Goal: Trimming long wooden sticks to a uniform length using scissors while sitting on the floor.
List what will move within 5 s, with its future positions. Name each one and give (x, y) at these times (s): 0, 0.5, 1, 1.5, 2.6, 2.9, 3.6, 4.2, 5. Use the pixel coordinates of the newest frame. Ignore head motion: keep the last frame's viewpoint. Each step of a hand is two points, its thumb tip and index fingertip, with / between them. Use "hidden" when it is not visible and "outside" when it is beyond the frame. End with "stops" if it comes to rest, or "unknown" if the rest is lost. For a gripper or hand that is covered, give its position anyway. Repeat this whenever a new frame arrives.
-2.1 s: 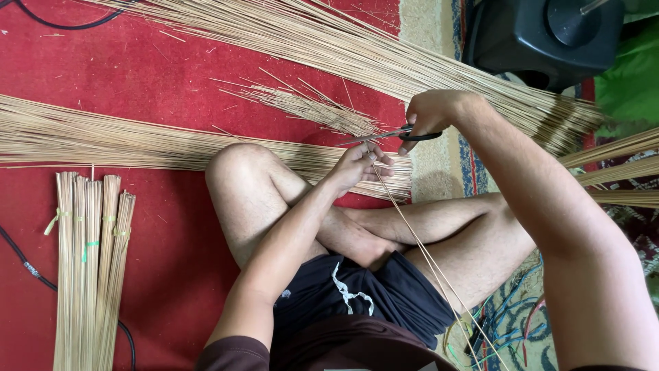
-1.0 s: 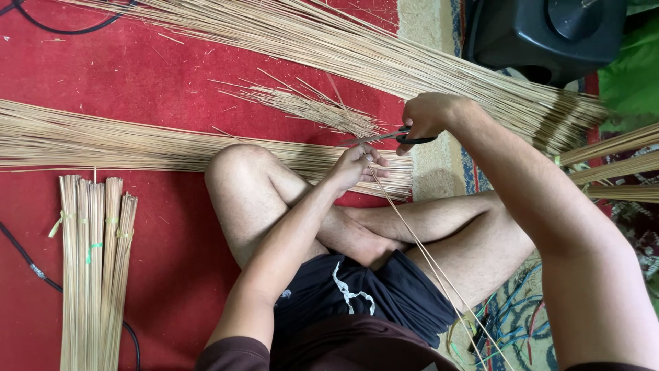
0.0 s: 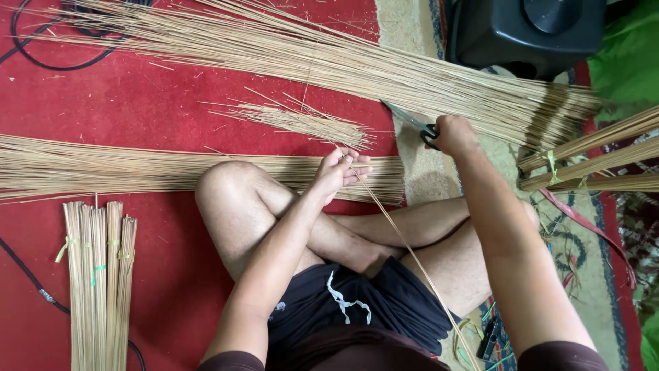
pair of long thin wooden sticks: (421, 267) (422, 263) (433, 271) (426, 250) (406, 210) (376, 184) (311, 125) (211, 84) (205, 132)
left hand: (348, 156)/(354, 153) (328, 145)/(334, 140) (338, 136)/(361, 141) (321, 133)/(332, 131) (351, 151)/(363, 147) (310, 134)/(322, 124) (356, 153)/(365, 146) (322, 136)/(333, 127) (359, 168)/(358, 167)
right hand: (426, 149)/(437, 137) (382, 155)/(374, 166) (363, 166)/(358, 173) (370, 181)/(365, 191) (367, 171)/(362, 183) (371, 179)/(368, 192) (368, 165)/(367, 179) (365, 167)/(367, 182) (388, 179)/(389, 186)

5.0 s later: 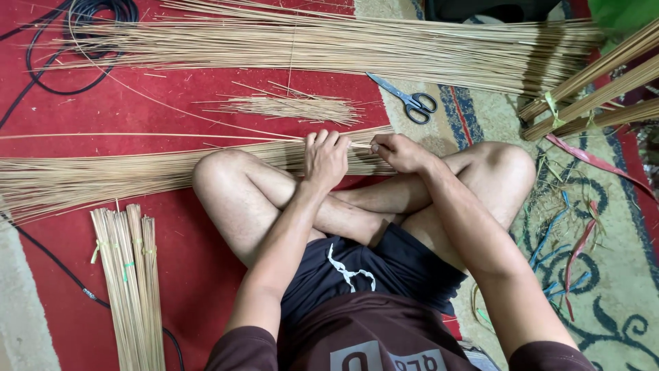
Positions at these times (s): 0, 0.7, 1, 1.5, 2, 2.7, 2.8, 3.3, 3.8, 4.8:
pair of long thin wooden sticks: (196, 132) (192, 117) (215, 147) hidden hidden hidden hidden hidden hidden hidden
left hand: (348, 144)/(347, 144) (338, 129)/(332, 128) (322, 136)/(320, 136) (321, 142)/(319, 143) (321, 146)/(316, 146) (334, 182)/(333, 127) (329, 183)/(333, 129) (320, 104)/(307, 86) (310, 98)/(302, 92) (320, 129)/(322, 99)
right hand: (374, 150)/(377, 157) (385, 138)/(381, 141) (392, 134)/(391, 133) (396, 140)/(393, 136) (392, 139)/(393, 135) (400, 128)/(405, 137) (397, 131)/(402, 140) (392, 133)/(397, 128) (387, 136)/(395, 132) (384, 141)/(389, 136)

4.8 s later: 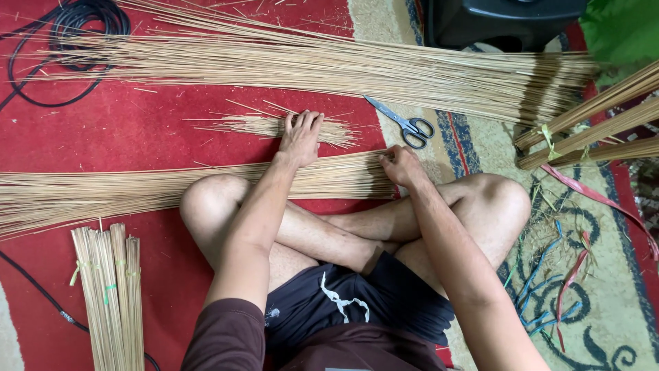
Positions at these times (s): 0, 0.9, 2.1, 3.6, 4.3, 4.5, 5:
left hand: (316, 145)/(320, 115) (350, 143)/(346, 121) (310, 148)/(305, 119) (299, 142)/(302, 123) (318, 156)/(316, 116) (318, 151)/(318, 120) (320, 139)/(322, 133)
right hand: (381, 161)/(386, 155) (381, 164)/(387, 158) (376, 159)/(381, 132) (351, 134)/(346, 126) (368, 125)/(367, 119) (368, 129)/(365, 120) (373, 142)/(360, 123)

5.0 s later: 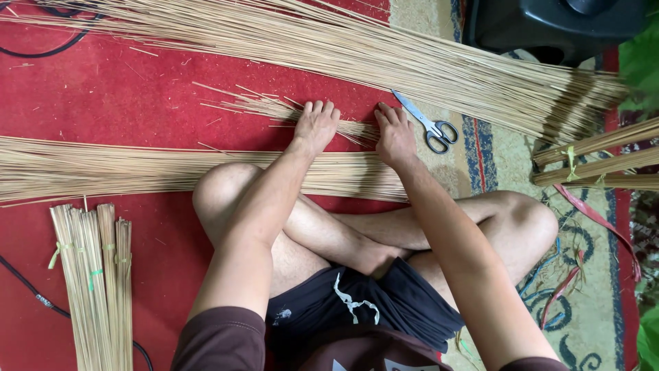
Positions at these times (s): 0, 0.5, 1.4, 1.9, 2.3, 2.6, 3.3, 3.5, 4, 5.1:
left hand: (327, 122)/(329, 116) (327, 120)/(327, 120) (331, 123)/(331, 120) (324, 112)/(327, 107) (319, 112)/(326, 102) (328, 118)/(332, 112) (326, 119)/(330, 114) (326, 120)/(330, 114) (326, 119)/(330, 114) (316, 135)/(328, 108)
right hand: (388, 137)/(377, 113) (395, 141)/(388, 113) (386, 121)/(386, 119) (411, 127)/(412, 124) (366, 135)/(370, 128) (385, 143)/(394, 133) (384, 149)/(394, 140) (369, 150)/(369, 139) (367, 158)/(379, 142) (376, 147)/(381, 138)

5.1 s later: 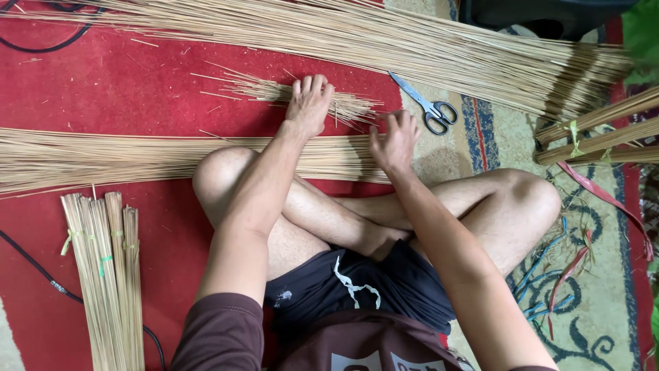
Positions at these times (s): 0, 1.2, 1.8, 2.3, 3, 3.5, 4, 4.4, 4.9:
left hand: (313, 118)/(325, 90) (323, 125)/(332, 88) (320, 121)/(322, 98) (325, 127)/(326, 90) (328, 129)/(327, 96) (324, 122)/(320, 91) (341, 108)/(329, 78) (346, 64)/(333, 33) (349, 54)/(338, 19)
right hand: (374, 128)/(379, 119) (343, 130)/(352, 102) (342, 128)/(349, 99) (392, 108)/(403, 100) (352, 109)/(363, 86) (358, 118)/(359, 93) (362, 84)/(368, 73) (373, 31)/(374, 29) (374, 18)/(373, 20)

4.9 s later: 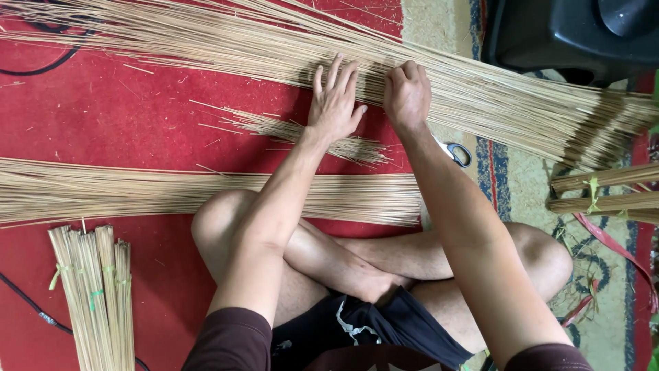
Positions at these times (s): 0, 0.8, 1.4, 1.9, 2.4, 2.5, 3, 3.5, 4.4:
single long thin wooden stick: hidden (312, 186) (256, 208) (237, 186) (177, 162) (173, 151) (179, 165) (175, 178) hidden
left hand: (362, 106)/(352, 70) (369, 189)/(375, 185) (343, 208)/(345, 205) (346, 207)/(345, 204) (351, 204)/(351, 203) (344, 194)/(346, 192) (330, 180)/(332, 179) (328, 178)/(328, 176) (322, 187)/(322, 187)
right hand: (391, 76)/(390, 78) (390, 203)/(392, 202) (394, 226)/(395, 223) (382, 220)/(386, 220) (377, 226)/(376, 223) (387, 219)/(387, 215) (410, 200)/(407, 197) (415, 192)/(409, 189) (406, 199)/(404, 197)

